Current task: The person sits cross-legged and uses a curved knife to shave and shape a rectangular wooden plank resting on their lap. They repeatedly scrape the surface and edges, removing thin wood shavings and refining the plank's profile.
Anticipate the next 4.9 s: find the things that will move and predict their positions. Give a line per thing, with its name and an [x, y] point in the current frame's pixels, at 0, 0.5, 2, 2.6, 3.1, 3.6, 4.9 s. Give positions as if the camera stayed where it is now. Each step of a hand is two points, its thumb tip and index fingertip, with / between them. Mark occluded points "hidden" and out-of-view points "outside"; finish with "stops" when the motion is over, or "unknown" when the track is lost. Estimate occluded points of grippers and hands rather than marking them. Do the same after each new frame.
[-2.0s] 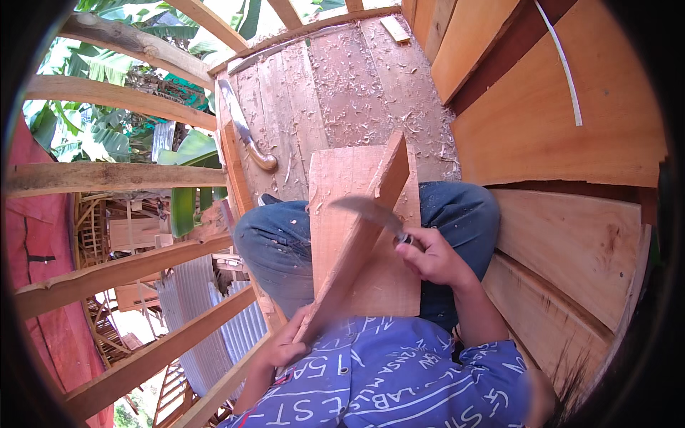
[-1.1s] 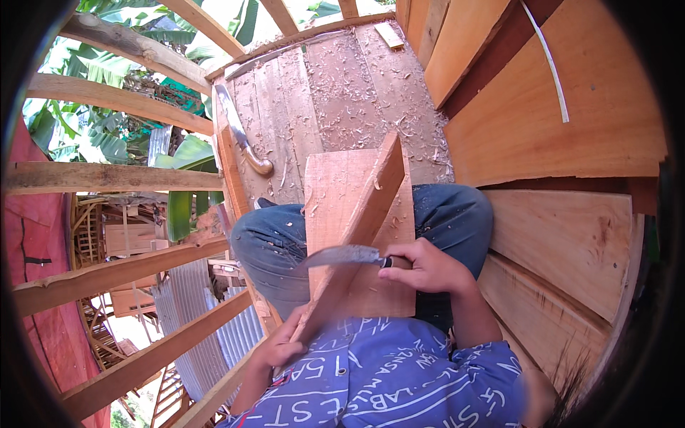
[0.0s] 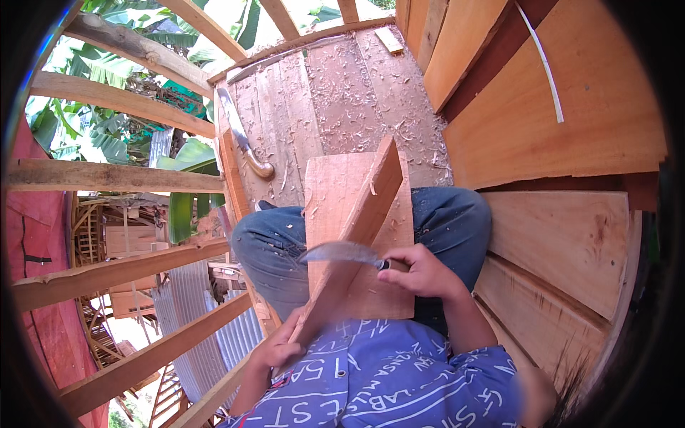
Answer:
curved knife: [355, 253] [359, 241] [400, 198] [378, 263] [419, 234] [447, 223] [451, 231]
long tapered wooden plank: [353, 238] [347, 256] [348, 244] [358, 245] [374, 247] [395, 242] [364, 252]
left hand: [303, 352]/[312, 307] [304, 352]/[313, 306] [309, 347]/[317, 304] [324, 331]/[322, 299] [338, 329]/[339, 294] [343, 339]/[347, 306] [321, 303]/[304, 298]
right hand: [387, 260]/[389, 261] [381, 271]/[384, 266] [396, 248]/[397, 238] [391, 284]/[403, 278] [404, 268]/[413, 268] [387, 261]/[411, 252] [434, 250]/[434, 264]

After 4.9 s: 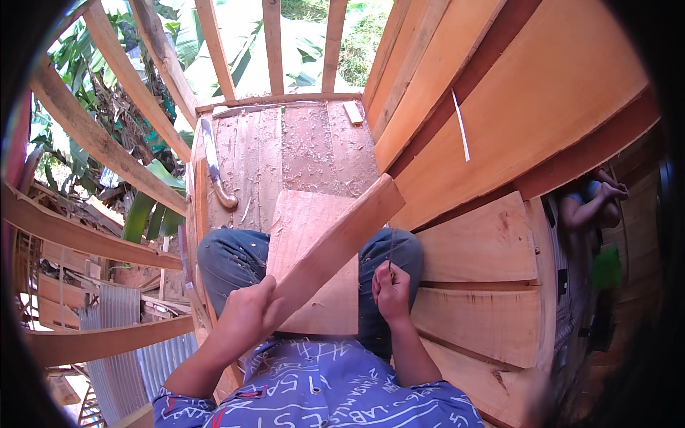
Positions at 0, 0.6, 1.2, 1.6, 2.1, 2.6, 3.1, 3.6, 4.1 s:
curved knife: [391, 253] [341, 282] [344, 284] [342, 285] [358, 266] [329, 286] [347, 260] [352, 246] [314, 273]
long tapered wooden plank: [323, 260] [318, 297] [325, 293] [321, 297] [323, 291] [331, 279] [319, 284] [318, 285] [311, 292]
left hand: [283, 303]/[267, 297] [289, 343]/[275, 340] [300, 335]/[293, 331] [297, 335]/[293, 332] [298, 335]/[299, 331] [297, 334]/[298, 329] [290, 330]/[299, 322] [286, 332]/[299, 323] [282, 329]/[296, 324]
right hand: [378, 267]/[377, 282] [348, 288]/[365, 299] [349, 294]/[365, 302] [354, 290]/[370, 300] [355, 280]/[373, 289] [344, 283]/[363, 292] [343, 275]/[359, 284] [346, 262]/[363, 275] [334, 269]/[352, 279]

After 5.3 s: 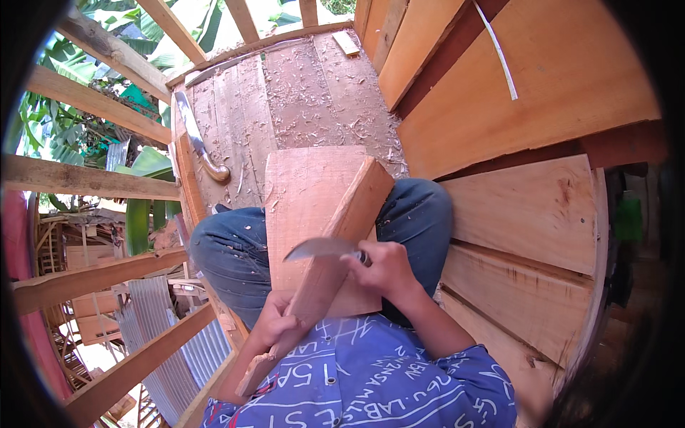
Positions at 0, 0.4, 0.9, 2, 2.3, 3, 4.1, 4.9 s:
curved knife: [333, 247] [357, 213] [386, 179] [384, 204] [362, 242] [352, 230] [436, 248] [369, 200]
long tapered wooden plank: [326, 270] [329, 266] [332, 264] [333, 262] [336, 264] [329, 252] stops
left hand: [300, 321]/[315, 308] [296, 320]/[314, 305] [299, 323]/[315, 308] [310, 329]/[289, 330] [312, 329]/[290, 329] [304, 320]/[284, 319] stops
right hand: [352, 243]/[373, 251] [357, 231]/[377, 244] [369, 212]/[385, 227] [389, 216]/[406, 232] [372, 244]/[395, 250] [357, 245]/[374, 252] [431, 239]/[428, 263] [385, 222]/[387, 223]

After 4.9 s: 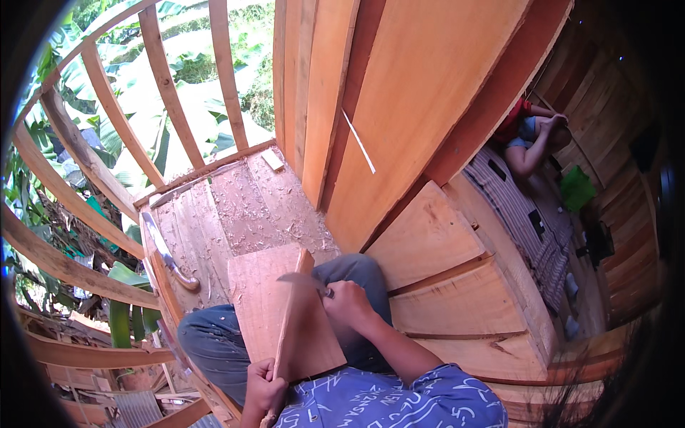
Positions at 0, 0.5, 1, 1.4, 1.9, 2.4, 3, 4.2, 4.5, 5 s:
curved knife: [309, 281] [309, 282] [302, 294] [317, 259] [282, 318] [299, 283] [303, 292] [312, 268] [292, 310] [313, 266]
right hand: [326, 294]/[329, 295] [326, 295]/[331, 296] [324, 293]/[329, 296] [327, 282]/[330, 286] [307, 313]/[312, 313] [317, 298]/[322, 299] [312, 307]/[319, 309] [317, 286]/[328, 295] [300, 316]/[317, 318] [320, 278]/[330, 288]

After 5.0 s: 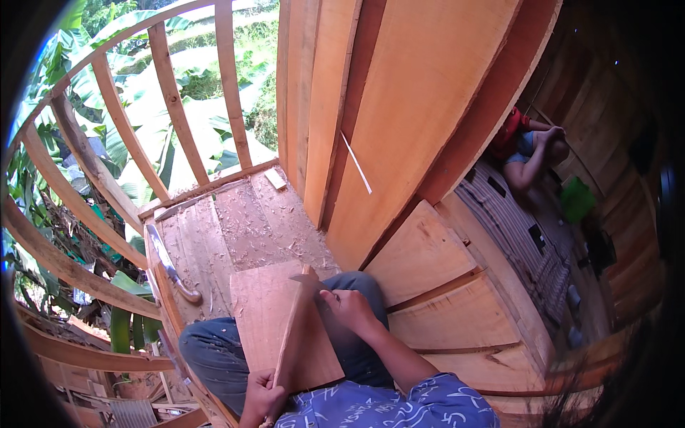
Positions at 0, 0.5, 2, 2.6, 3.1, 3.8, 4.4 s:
curved knife: [314, 282] [303, 291] [311, 278] [309, 276] [315, 271] [303, 319] [290, 336]
long tapered wooden plank: [291, 335] [290, 335] [289, 338] [286, 335] [291, 338] [256, 339] [245, 339]
left hand: [281, 388]/[268, 390] [280, 388]/[268, 390] [279, 390]/[265, 392] [275, 389]/[263, 391] [280, 395]/[265, 398] [264, 393]/[250, 397] [258, 389]/[249, 392]
right hand: [320, 294]/[330, 305] [307, 303]/[320, 309] [312, 293]/[322, 305] [309, 291]/[319, 302] [320, 285]/[328, 303] [304, 324]/[321, 330] [295, 338]/[317, 338]

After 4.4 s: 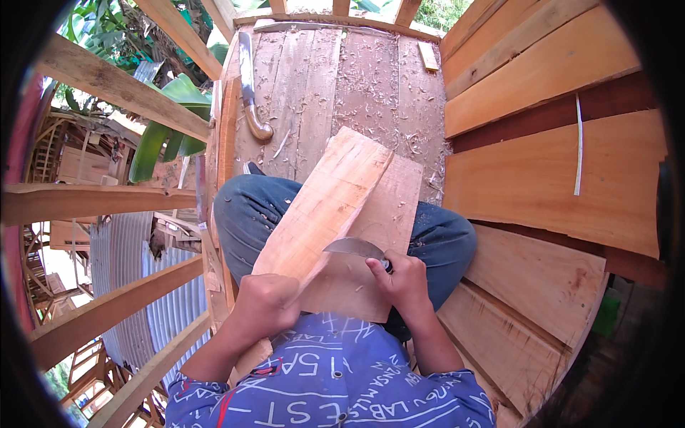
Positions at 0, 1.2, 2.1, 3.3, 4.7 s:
curved knife: [362, 248] [431, 192] [368, 252] [383, 250] [448, 180]
right hand: [368, 258]/[387, 267] [420, 215]/[440, 234] [380, 254]/[412, 264] [393, 251]/[426, 264] [443, 201]/[459, 227]

